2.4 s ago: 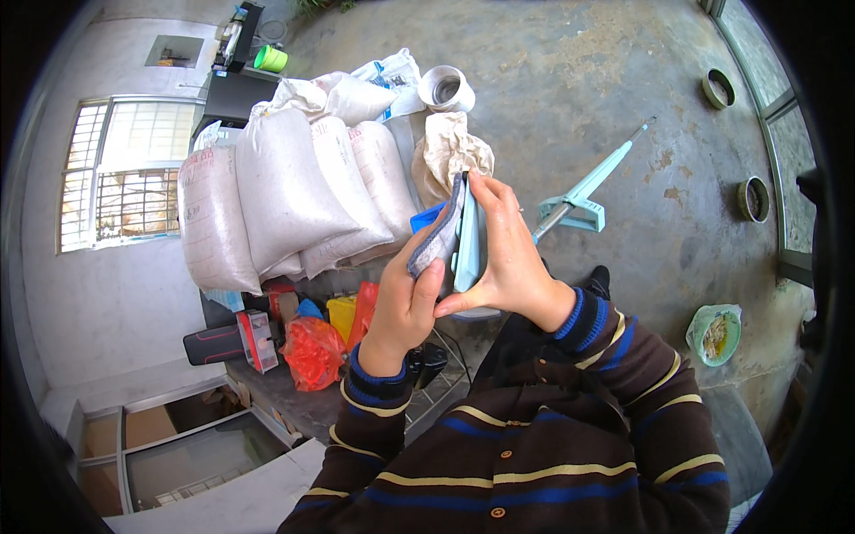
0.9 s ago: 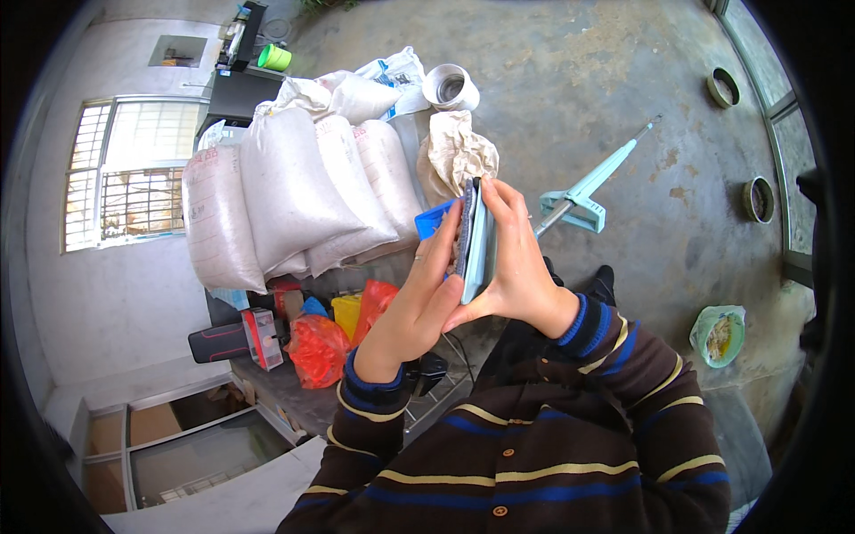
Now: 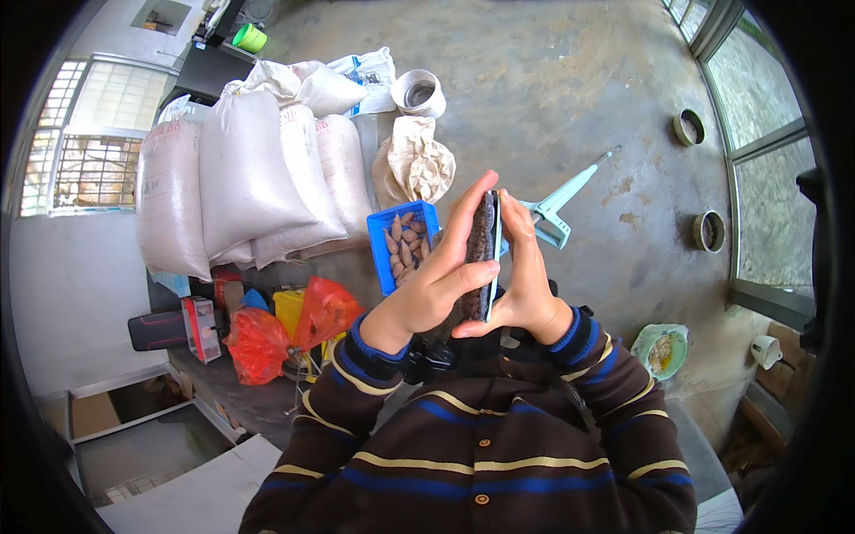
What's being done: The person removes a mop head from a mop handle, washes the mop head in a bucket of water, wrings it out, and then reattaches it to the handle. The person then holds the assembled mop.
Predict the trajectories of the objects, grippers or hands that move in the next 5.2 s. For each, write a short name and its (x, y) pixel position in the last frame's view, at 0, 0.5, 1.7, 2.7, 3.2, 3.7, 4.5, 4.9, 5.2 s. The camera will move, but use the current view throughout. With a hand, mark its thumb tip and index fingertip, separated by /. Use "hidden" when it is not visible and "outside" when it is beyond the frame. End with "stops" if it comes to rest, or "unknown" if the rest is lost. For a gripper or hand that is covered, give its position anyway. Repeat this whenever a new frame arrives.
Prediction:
light blue flat mop: (541, 218) (589, 199) (637, 258) (626, 314) (604, 319) (638, 208) (636, 263) (627, 275) (618, 273)
grey mop pad: (481, 251) (509, 226) (685, 205) (700, 240) (692, 232) (690, 237) (660, 325) (653, 325) (671, 306)
left hand: (488, 268)/(488, 179) (422, 205)/(416, 160) (575, 208)/(578, 188) (594, 223)/(595, 223) (592, 242)/(591, 239) (598, 293)/(605, 289) (587, 349)/(605, 344) (581, 359)/(603, 344) (590, 350)/(615, 333)
right hand: (451, 335)/(505, 197) (543, 265)/(590, 130) (740, 223)/(719, 198) (692, 272)/(708, 241) (689, 259)/(709, 230) (689, 273)/(727, 249) (630, 377)/(611, 367) (640, 386)/(620, 367) (657, 381)/(639, 360)

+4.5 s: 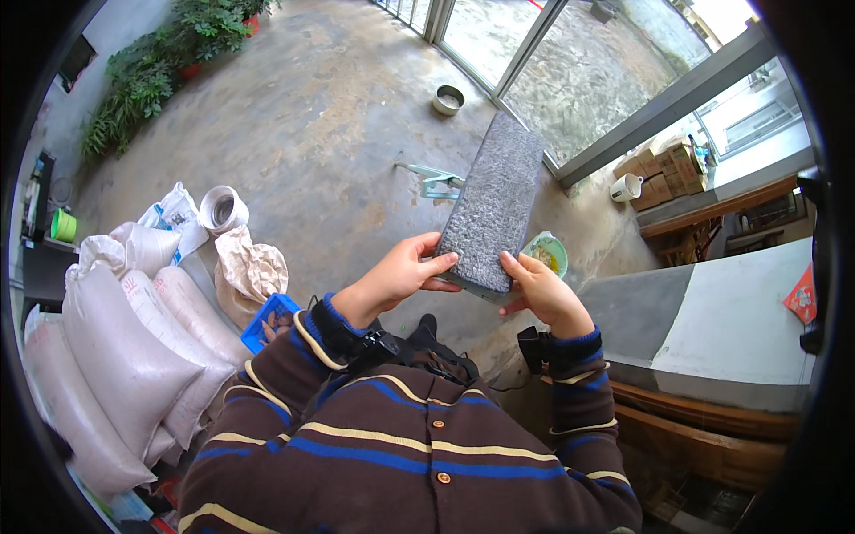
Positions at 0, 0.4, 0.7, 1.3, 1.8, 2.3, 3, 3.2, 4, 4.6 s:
grey mop pad: (492, 203) (484, 202) (480, 178) (482, 164) (484, 157) (487, 151) (491, 148) (489, 148) (477, 145) (446, 152)
left hand: (458, 253)/(469, 245) (459, 257)/(467, 244) (456, 242)/(465, 227) (460, 219)/(470, 209) (463, 207)/(470, 198) (470, 204)/(473, 193) (471, 196)/(477, 195) (463, 199)/(466, 207) (445, 202)/(433, 215) (438, 198)/(442, 195)
right hand: (506, 249)/(491, 261) (514, 240)/(493, 249) (516, 221)/(497, 229) (524, 217)/(516, 230) (526, 210)/(531, 218) (529, 209)/(540, 218) (530, 213)/(544, 214) (528, 216)/(541, 218) (518, 214)/(530, 212) (498, 236)/(498, 194)

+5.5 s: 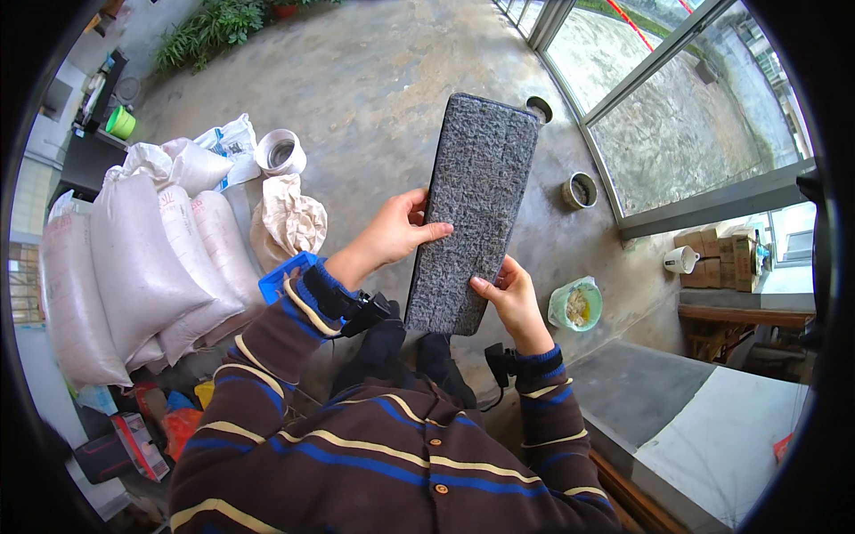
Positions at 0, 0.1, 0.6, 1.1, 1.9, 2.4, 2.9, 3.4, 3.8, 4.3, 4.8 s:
light blue flat mop: hidden hidden (470, 208) (425, 209) (355, 245) (345, 227) (379, 221) (386, 238) (404, 236) (494, 265) (538, 271)
grey mop pad: (472, 214) (468, 214) (420, 242) (374, 258) (313, 346) (224, 364) hidden hidden hidden hidden hidden
left hand: (453, 228)/(450, 202) (451, 226)/(446, 204) (405, 201)/(400, 185) (365, 248)/(360, 227) (288, 322)/(301, 319) (214, 316)/(207, 293) (309, 298)/(313, 285) (315, 229)/(330, 234) (289, 217)/(301, 222) (271, 207)/(289, 207) (300, 200)/(311, 205)
right hand: (473, 278)/(476, 253) (472, 280)/(474, 254) (444, 301)/(444, 282) (396, 294)/(391, 284) (395, 234)/(385, 215) (406, 217)/(404, 199) (415, 229)/(415, 207) (418, 253)/(410, 227) (600, 286)/(616, 246) (609, 302)/(615, 309) (620, 320)/(624, 324)

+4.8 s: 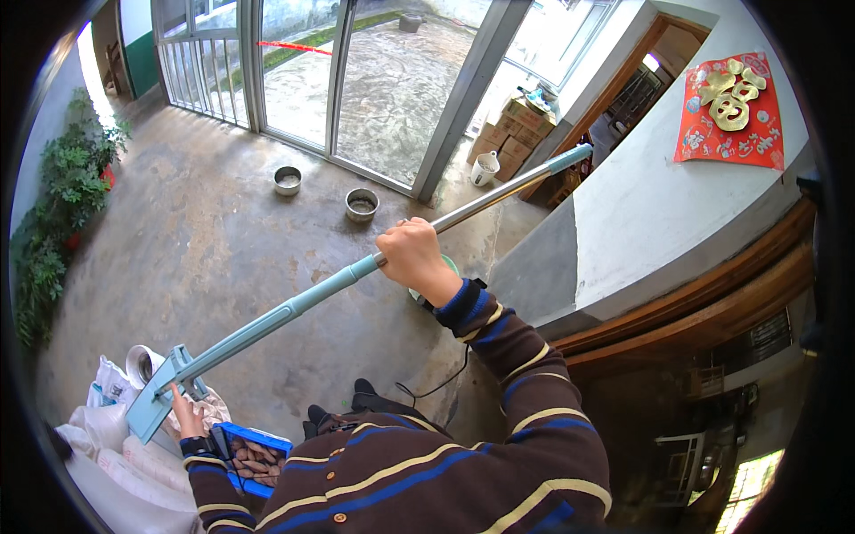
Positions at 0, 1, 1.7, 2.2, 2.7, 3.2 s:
light blue flat mop: (327, 287) (345, 318) (373, 316) (378, 315) (343, 344) (395, 375)
left hand: (169, 383)/(180, 383) (247, 384)/(245, 390) (263, 393)/(261, 391) (260, 374)/(259, 372) (266, 325)/(265, 359) (326, 362)/(321, 382)
right hand: (387, 256)/(391, 255) (412, 297)/(413, 297) (396, 303)/(399, 305) (421, 294)/(425, 295) (482, 326)/(482, 321) (521, 385)/(522, 372)

